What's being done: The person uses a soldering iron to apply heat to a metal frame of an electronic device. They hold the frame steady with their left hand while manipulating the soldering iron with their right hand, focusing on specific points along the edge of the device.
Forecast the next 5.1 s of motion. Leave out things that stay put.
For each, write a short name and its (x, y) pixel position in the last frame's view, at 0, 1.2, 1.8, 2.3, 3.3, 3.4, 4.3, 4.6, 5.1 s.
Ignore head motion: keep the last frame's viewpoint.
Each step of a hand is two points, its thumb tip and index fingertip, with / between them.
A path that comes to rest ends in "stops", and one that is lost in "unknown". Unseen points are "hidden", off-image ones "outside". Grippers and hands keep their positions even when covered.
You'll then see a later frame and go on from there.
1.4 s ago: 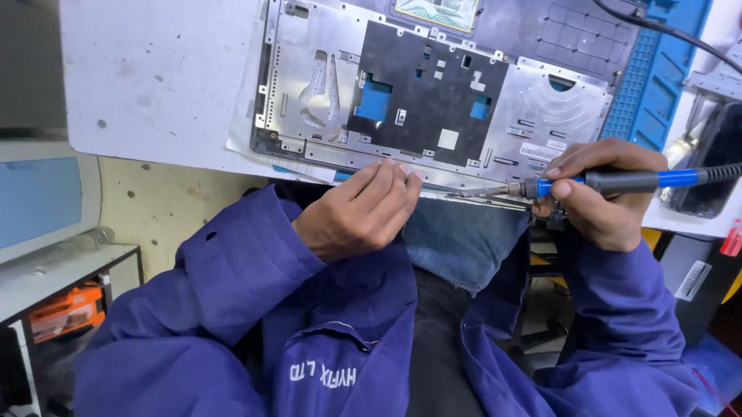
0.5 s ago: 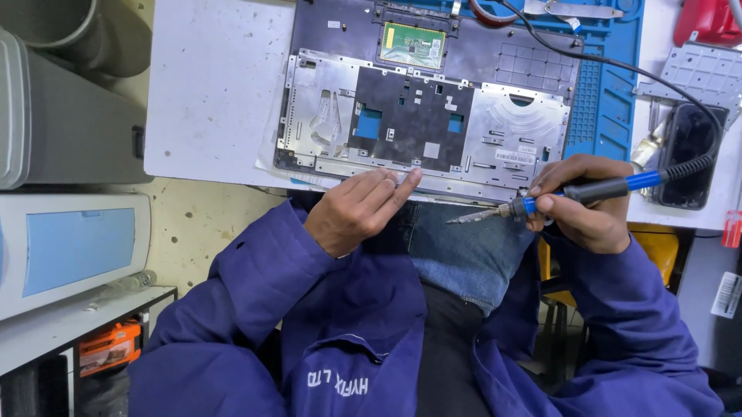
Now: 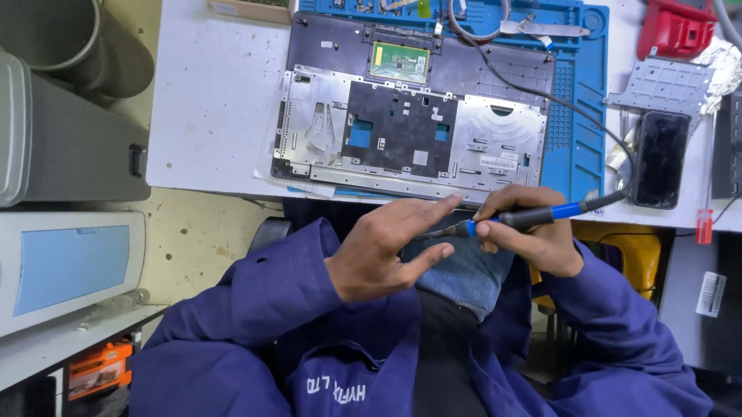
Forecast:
blue and black soldering iron: (506, 221) (477, 235) (508, 217) (562, 186) (574, 181) (573, 182) (568, 220) (541, 215) (389, 210)
left hand: (451, 248)/(461, 196) (434, 241)/(446, 195) (417, 231)/(421, 170) (386, 187)/(396, 171) (342, 181)/(360, 169) (329, 176)/(357, 168) (345, 171)/(355, 164) (340, 167)/(353, 161) (334, 179)/(340, 172)
right hand: (477, 226)/(478, 221) (452, 235)/(449, 233) (483, 213)/(487, 216) (538, 179)/(541, 177) (555, 172)/(555, 174) (558, 176)/(554, 173) (562, 224)/(556, 215) (519, 230)/(509, 200) (362, 231)/(377, 218)

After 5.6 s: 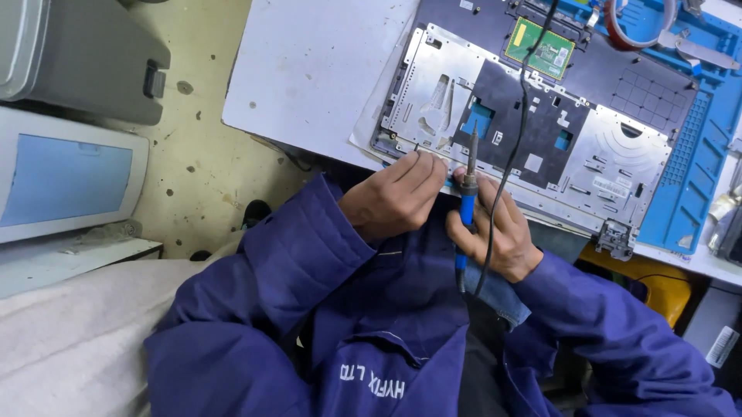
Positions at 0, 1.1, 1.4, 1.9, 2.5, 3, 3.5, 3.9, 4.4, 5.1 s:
blue and black soldering iron: (466, 218) (704, 261) (714, 248) (679, 266) (581, 305) (532, 260) (516, 249) (503, 243) (504, 243) (504, 251)
left hand: (446, 177)/(443, 166) (428, 181)/(454, 163) (445, 192)/(468, 170) (595, 265)/(607, 250) (519, 280)/(517, 262) (492, 265)/(541, 254) (473, 264)/(539, 249) (469, 246)/(533, 240) (467, 245)/(530, 241) (470, 252)/(529, 246)
right hand: (452, 207)/(451, 213) (692, 265)/(652, 213) (719, 248)/(667, 215) (655, 265)/(653, 255) (579, 296)/(563, 274) (536, 263)/(520, 251) (584, 271)/(576, 275) (731, 170)/(728, 169) (705, 153)/(694, 154) (697, 161)/(701, 156)

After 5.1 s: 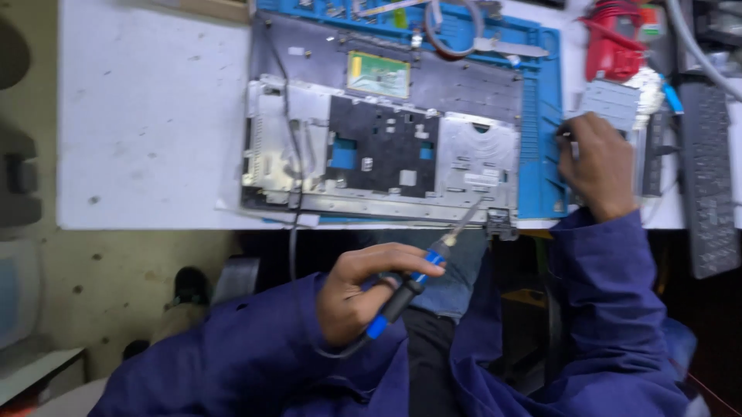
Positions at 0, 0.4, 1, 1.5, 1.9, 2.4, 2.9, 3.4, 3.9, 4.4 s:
blue and black soldering iron: (415, 281) (413, 289) (402, 275) (409, 272) (441, 284) (480, 288) (636, 179) (649, 168) (688, 182) (678, 185)
left hand: (387, 289)/(433, 273) (386, 293)/(429, 282) (376, 281)/(422, 265) (384, 277)/(428, 262) (429, 294)/(458, 266) (445, 321)/(469, 268) (467, 327)/(484, 289) (540, 326)/(570, 304) (541, 189)/(546, 205) (549, 188)/(551, 197)
right hand: (564, 139)/(565, 134) (590, 138)/(587, 137) (566, 191)/(557, 187) (564, 208)/(562, 205) (448, 294)/(453, 281) (487, 289)/(489, 273) (618, 198)/(602, 186) (638, 179)/(625, 173) (683, 191)/(659, 182) (671, 187)/(653, 179)

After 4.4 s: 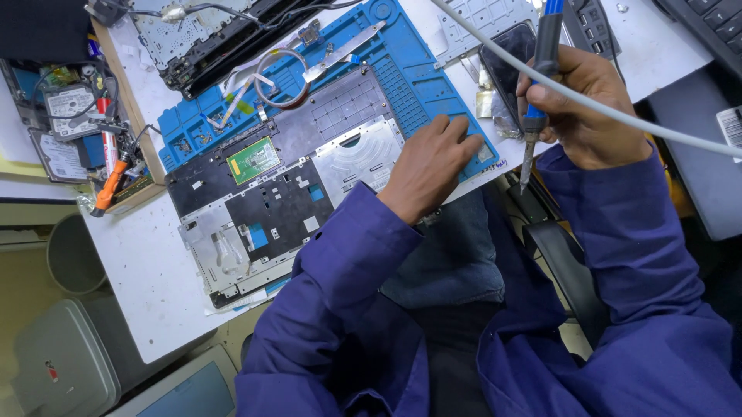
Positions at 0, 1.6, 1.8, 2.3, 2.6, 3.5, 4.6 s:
blue and black soldering iron: (541, 79) hidden (552, 126) (565, 112) (464, 176) (313, 220) (335, 223)
left hand: (459, 144)/(464, 152) (452, 60)/(456, 74) (451, 63)/(453, 72) (410, 112)/(413, 122) (238, 279)/(239, 282) (243, 276)/(252, 282) (244, 273)/(251, 276)

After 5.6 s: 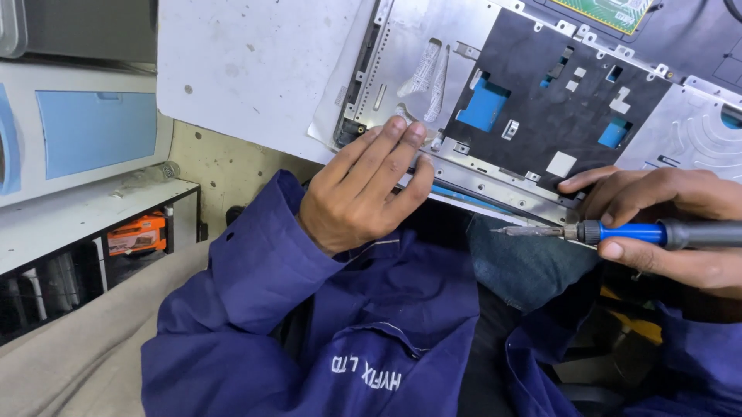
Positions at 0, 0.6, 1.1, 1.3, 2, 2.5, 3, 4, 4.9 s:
blue and black soldering iron: (663, 234) (663, 235) (679, 225) (676, 221) (659, 219) (657, 221) (660, 219) (665, 214) (667, 225)
left hand: (425, 152)/(425, 163) (429, 172)/(439, 161) (433, 169)/(454, 175) (432, 171)/(464, 168) (454, 180)/(464, 164) (453, 182)/(463, 168) (451, 180)/(462, 168) stops
right hand: (602, 248)/(604, 230) (604, 250)/(604, 230) (613, 229)/(622, 214) (606, 222)/(626, 203) (586, 218)/(614, 199) (584, 218)/(611, 197) (584, 210)/(612, 195) (594, 194)/(607, 182) (591, 212)/(606, 192)

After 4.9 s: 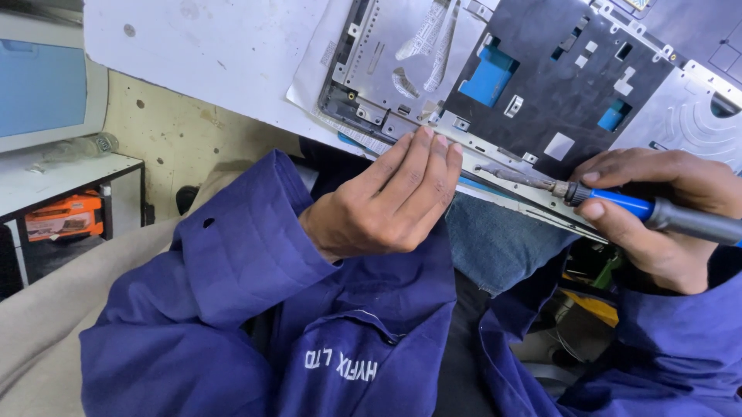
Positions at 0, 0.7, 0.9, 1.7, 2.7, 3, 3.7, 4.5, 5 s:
right hand: (580, 199)/(595, 179) (584, 198)/(601, 182) (585, 200)/(601, 184) (595, 184)/(614, 180) (592, 187)/(610, 178) stops

